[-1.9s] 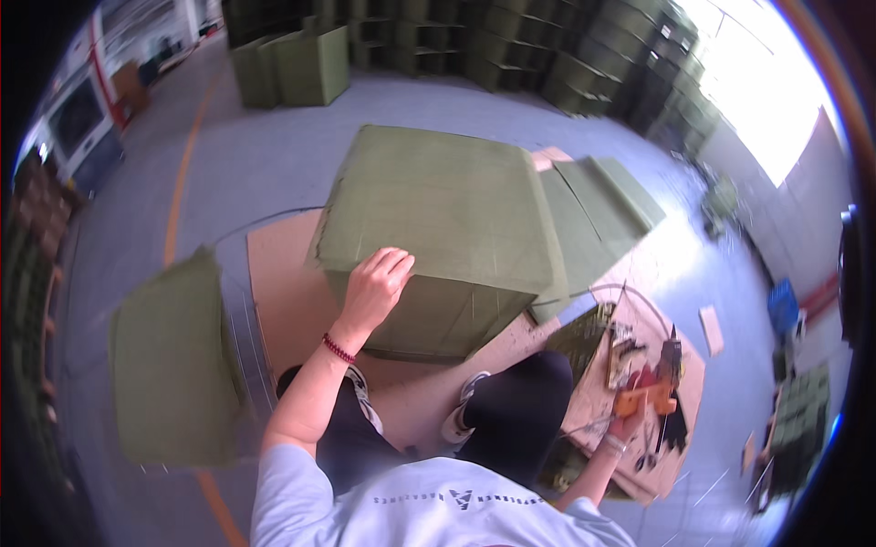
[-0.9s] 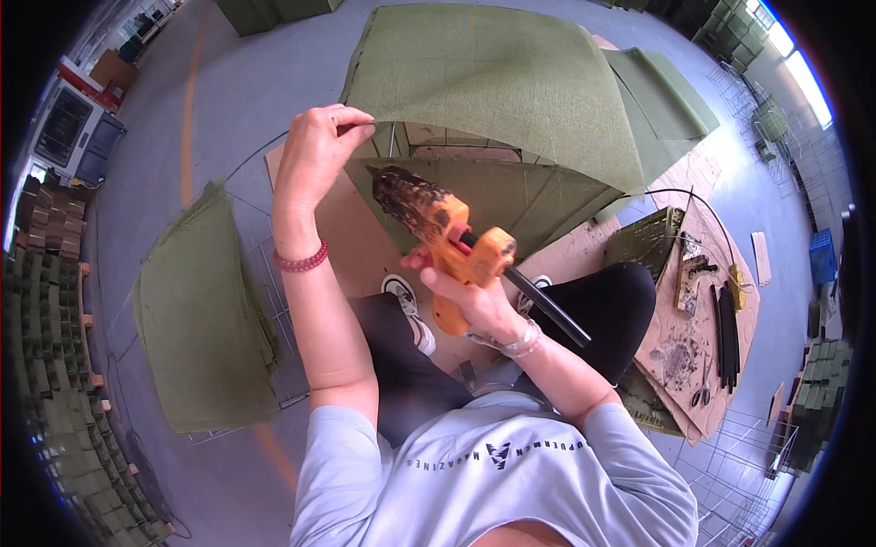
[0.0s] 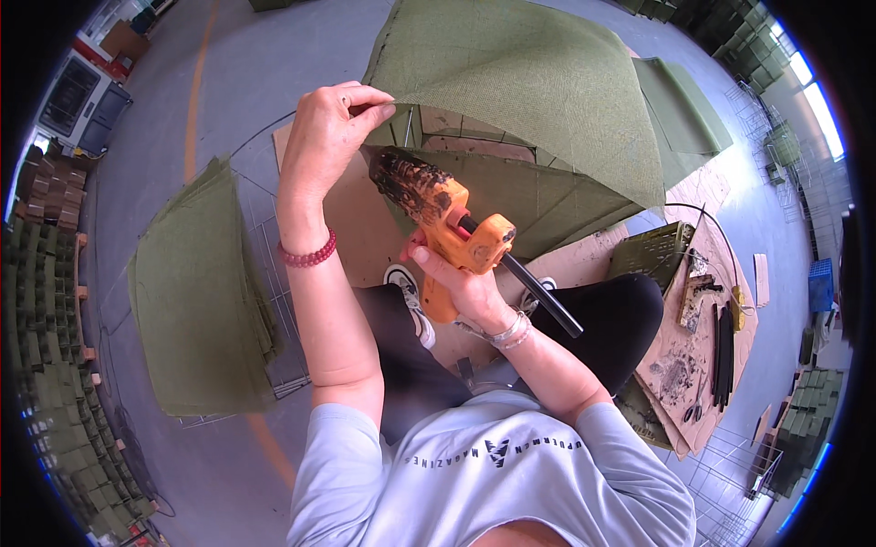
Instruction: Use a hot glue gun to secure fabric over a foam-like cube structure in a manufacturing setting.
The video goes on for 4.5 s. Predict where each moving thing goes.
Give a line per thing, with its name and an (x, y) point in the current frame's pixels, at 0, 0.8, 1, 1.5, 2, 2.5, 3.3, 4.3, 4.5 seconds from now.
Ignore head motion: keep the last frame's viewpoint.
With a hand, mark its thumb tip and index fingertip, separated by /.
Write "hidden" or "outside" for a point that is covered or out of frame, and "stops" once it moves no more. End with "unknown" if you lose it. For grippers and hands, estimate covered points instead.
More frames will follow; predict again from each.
orange hot glue gun: (448, 223) (470, 230) (459, 226) (474, 228) (493, 236) (508, 241) (534, 248) (560, 253) (553, 252)
right hand: (415, 256)/(417, 241) (437, 256)/(437, 245) (427, 254)/(428, 240) (442, 257)/(445, 242) (466, 263)/(467, 244) (480, 267)/(484, 242) (506, 273)/(511, 250) (534, 277)/(536, 258) (527, 280)/(526, 262)

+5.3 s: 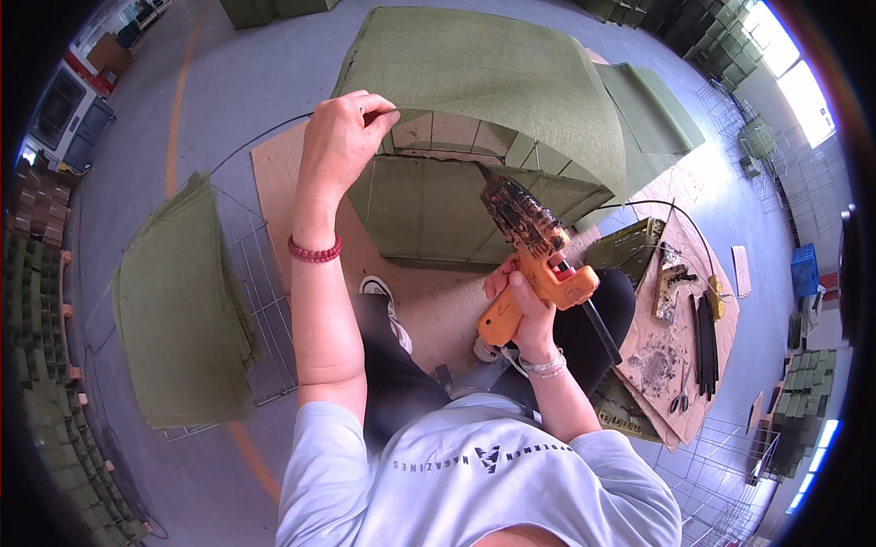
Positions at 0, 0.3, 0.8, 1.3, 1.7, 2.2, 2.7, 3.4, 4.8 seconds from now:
orange hot glue gun: (538, 252) (535, 250) (536, 250) (547, 253) (555, 256) (564, 259) (571, 262) (581, 266) (591, 269)
right hand: (514, 275)/(511, 263) (510, 275)/(508, 261) (510, 275)/(510, 259) (520, 278)/(518, 265) (529, 278)/(524, 269) (535, 281)/(532, 271) (544, 282)/(543, 271) (554, 287)/(549, 276) (568, 287)/(559, 279)

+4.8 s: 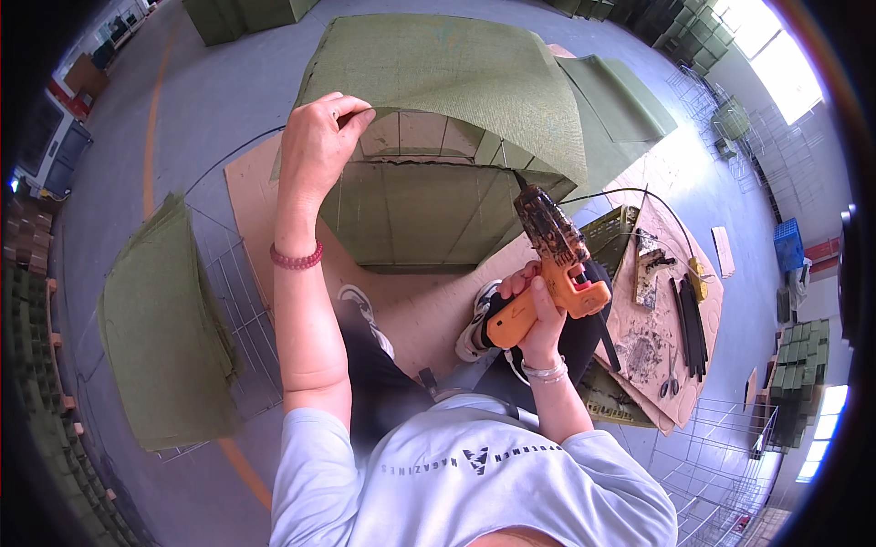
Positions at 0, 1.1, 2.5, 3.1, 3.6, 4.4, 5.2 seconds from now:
orange hot glue gun: (560, 260) (581, 261) (614, 266) (608, 263) (613, 263) (616, 265) (596, 262)
left hand: (369, 112)/(360, 110) (409, 108)/(405, 109) (531, 112)/(523, 110) (531, 111)/(523, 108) unknown
right hand: (536, 280)/(528, 272) (554, 279)/(549, 273) (592, 276)/(582, 274) (582, 278)/(576, 274) (591, 276)/(579, 274) (594, 277)/(582, 276) (567, 279)/(562, 274)

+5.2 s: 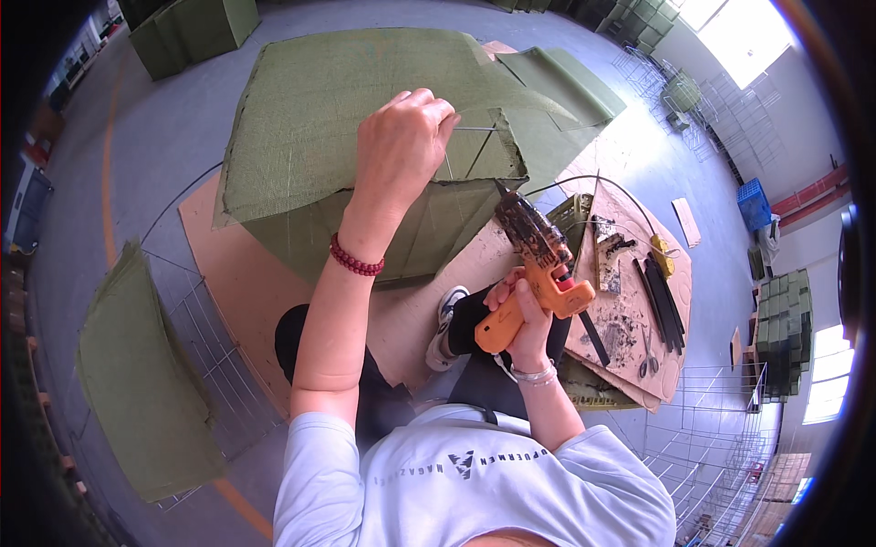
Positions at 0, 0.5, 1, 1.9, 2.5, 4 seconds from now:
orange hot glue gun: (543, 263) (527, 261) (618, 277) stops
green fabric cover sheet: (364, 102) (364, 102) (374, 99) (424, 90) (398, 99) (369, 113)
right hand: (518, 282)/(514, 277) (502, 286)/(496, 279) (600, 291)/(587, 281) (619, 283)/(604, 283) (545, 152)/(540, 178) (541, 173)/(546, 187)

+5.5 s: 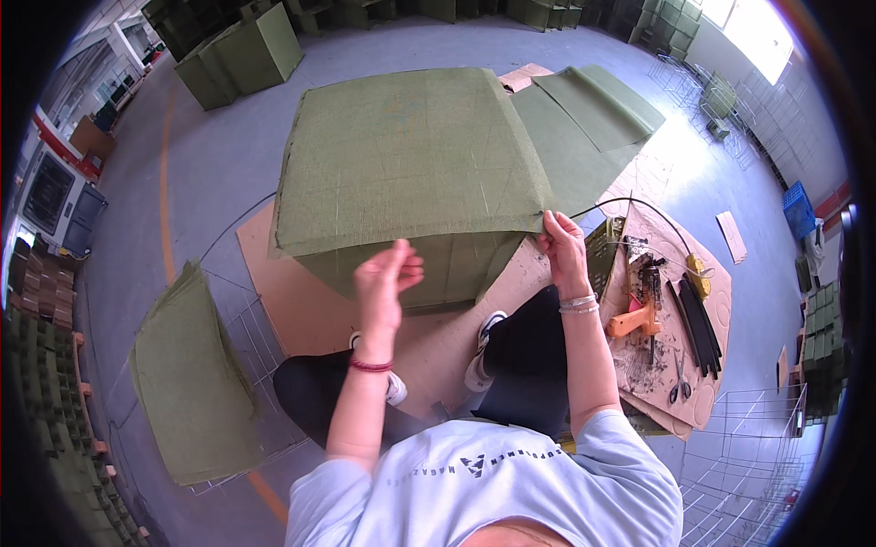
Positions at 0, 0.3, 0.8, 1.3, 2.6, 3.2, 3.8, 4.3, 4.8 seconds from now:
left hand: (399, 242)/(409, 251) (491, 227)/(497, 237) (504, 230)/(509, 238) (516, 227)/(521, 234) (474, 230)/(481, 245) (423, 259)/(435, 264) (397, 230)/(416, 248) (417, 248)/(435, 259) (448, 233)/(455, 241)
right hand: (546, 211)/(546, 225) (545, 212)/(543, 225) (554, 187)/(541, 198) (531, 191)/(516, 199) (539, 188)/(527, 207) stops

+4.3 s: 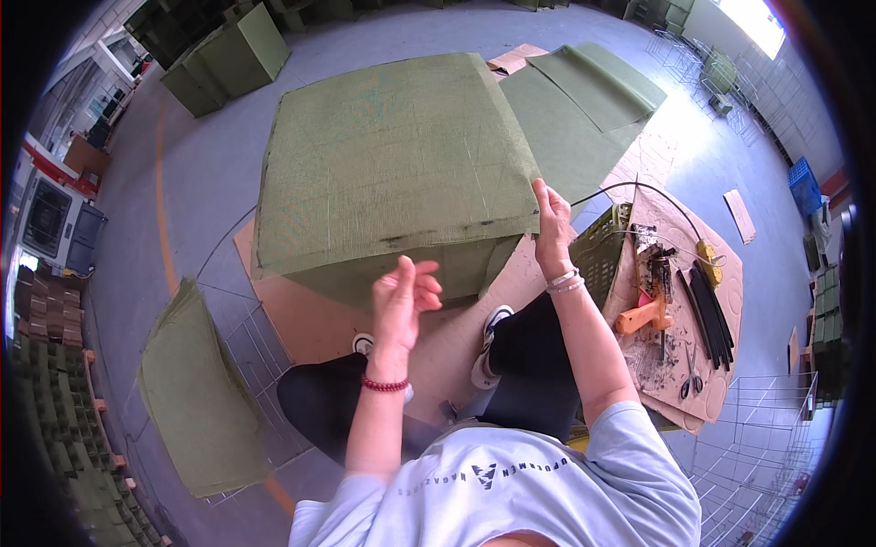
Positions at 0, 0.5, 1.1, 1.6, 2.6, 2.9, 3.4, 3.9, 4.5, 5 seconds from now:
left hand: (407, 256)/(428, 265) (440, 237)/(449, 244) (413, 242)/(429, 253) (423, 249)/(436, 252) (453, 232)/(462, 240) (463, 245)/(474, 248) (478, 238)/(486, 239) (499, 223)/(504, 231) stops
right hand: (538, 180)/(538, 206) (536, 178)/(532, 203) (539, 180)/(533, 205) (540, 180)/(528, 200) (535, 179)/(528, 202) (535, 180)/(529, 204) (536, 180)/(528, 203) (538, 177)/(524, 198) (533, 211)/(526, 223) (540, 207)/(526, 224)

